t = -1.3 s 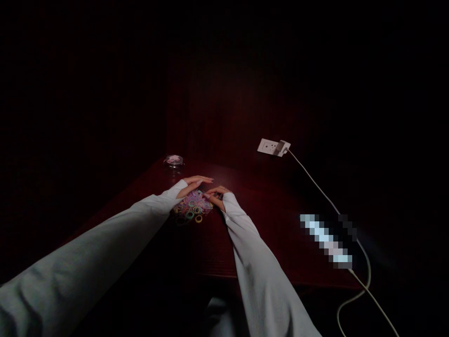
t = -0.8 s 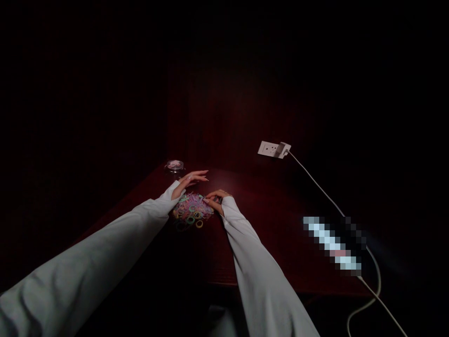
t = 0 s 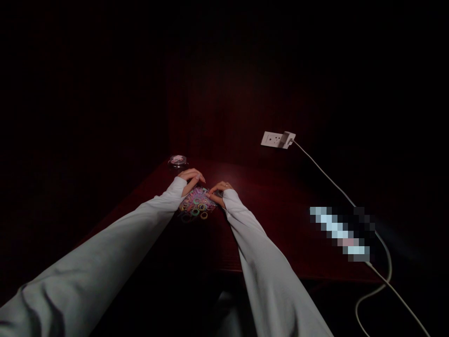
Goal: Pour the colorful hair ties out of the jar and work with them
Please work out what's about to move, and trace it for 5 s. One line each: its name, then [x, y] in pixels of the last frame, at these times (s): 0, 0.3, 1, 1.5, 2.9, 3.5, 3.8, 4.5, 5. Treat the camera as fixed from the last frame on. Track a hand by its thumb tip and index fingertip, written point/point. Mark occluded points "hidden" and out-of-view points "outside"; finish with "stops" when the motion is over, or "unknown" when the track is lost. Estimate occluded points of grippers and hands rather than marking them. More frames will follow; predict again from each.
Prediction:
left hand: [200, 174]/[203, 184] [204, 177]/[207, 184] [211, 194]/[208, 190] [211, 194]/[208, 191] [210, 194]/[210, 192] [210, 189]/[210, 189] [210, 189]/[209, 191] [210, 190]/[206, 194] [209, 191]/[208, 190]
right hand: [204, 193]/[207, 194] [202, 193]/[207, 194] [202, 187]/[210, 191] [204, 185]/[212, 190] [212, 178]/[216, 184] stops

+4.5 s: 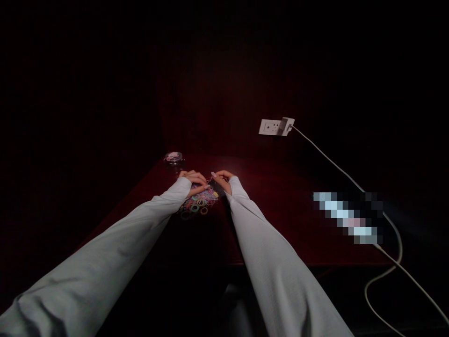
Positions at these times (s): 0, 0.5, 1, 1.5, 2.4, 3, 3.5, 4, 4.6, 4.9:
small pink hair tie: [210, 177] [211, 177] [209, 178] [223, 170] [238, 178] hidden hidden [235, 179] stops
left hand: [210, 184]/[206, 189] [208, 185]/[207, 185] [209, 184]/[208, 186] [208, 184]/[207, 187] [207, 181]/[204, 187] [202, 176]/[204, 175] unknown
right hand: [209, 171]/[213, 178] [208, 171]/[213, 179] [207, 173]/[211, 180] [219, 166]/[225, 176] [237, 174]/[239, 181] [215, 175]/[216, 178] [212, 192]/[211, 189] [212, 194]/[211, 192] [208, 192]/[211, 190] [205, 193]/[211, 190]

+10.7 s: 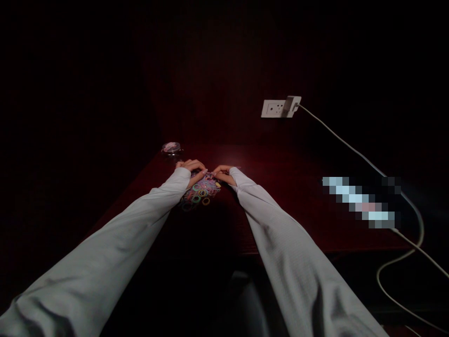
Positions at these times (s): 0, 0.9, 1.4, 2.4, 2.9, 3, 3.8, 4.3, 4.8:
small pink hair tie: [210, 172] [209, 173] [209, 173] [209, 173] [210, 173] [210, 173] [210, 173] [211, 173] [241, 167]
left hand: [206, 171]/[204, 174] [205, 170]/[205, 173] [205, 170]/[205, 173] [206, 171]/[205, 174] [207, 171]/[206, 175] [206, 171]/[206, 175] [207, 172]/[205, 174] [206, 172]/[206, 174] [193, 157]/[196, 163]
right hand: [204, 172]/[213, 176] [204, 172]/[212, 175] [203, 179]/[211, 176] [204, 174]/[211, 176] [203, 174]/[212, 175] [203, 174]/[212, 176] [204, 173]/[212, 175] [206, 172]/[213, 174] [241, 164]/[242, 166]

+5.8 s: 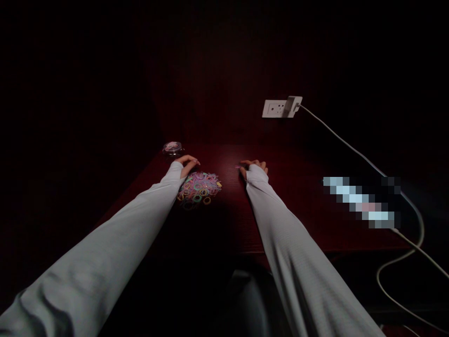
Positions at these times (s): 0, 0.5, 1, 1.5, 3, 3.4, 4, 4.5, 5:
left hand: [196, 160]/[197, 164] [195, 160]/[196, 162] [201, 161]/[201, 163] [208, 186]/[212, 173] [201, 173]/[205, 174] [201, 173]/[206, 175] [203, 168]/[206, 169] [193, 165]/[199, 167] [198, 167]/[201, 169]
right hand: [241, 168]/[239, 164] [239, 168]/[236, 167] [210, 176]/[207, 170] [207, 177]/[211, 176] [205, 177]/[211, 174] [209, 176]/[212, 176] [208, 176]/[212, 177] [208, 179]/[205, 171] [206, 181]/[204, 182]

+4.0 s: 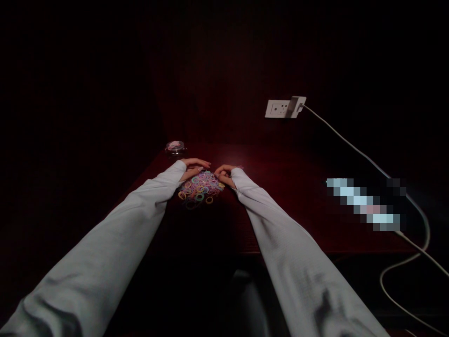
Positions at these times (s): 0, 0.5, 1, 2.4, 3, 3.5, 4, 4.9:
left hand: [205, 167]/[209, 168] [196, 164]/[201, 167] [200, 166]/[203, 168] [207, 173]/[205, 175] stops
right hand: [211, 175]/[214, 176] [210, 179]/[207, 170] [208, 181]/[206, 181] [207, 180]/[207, 179] stops

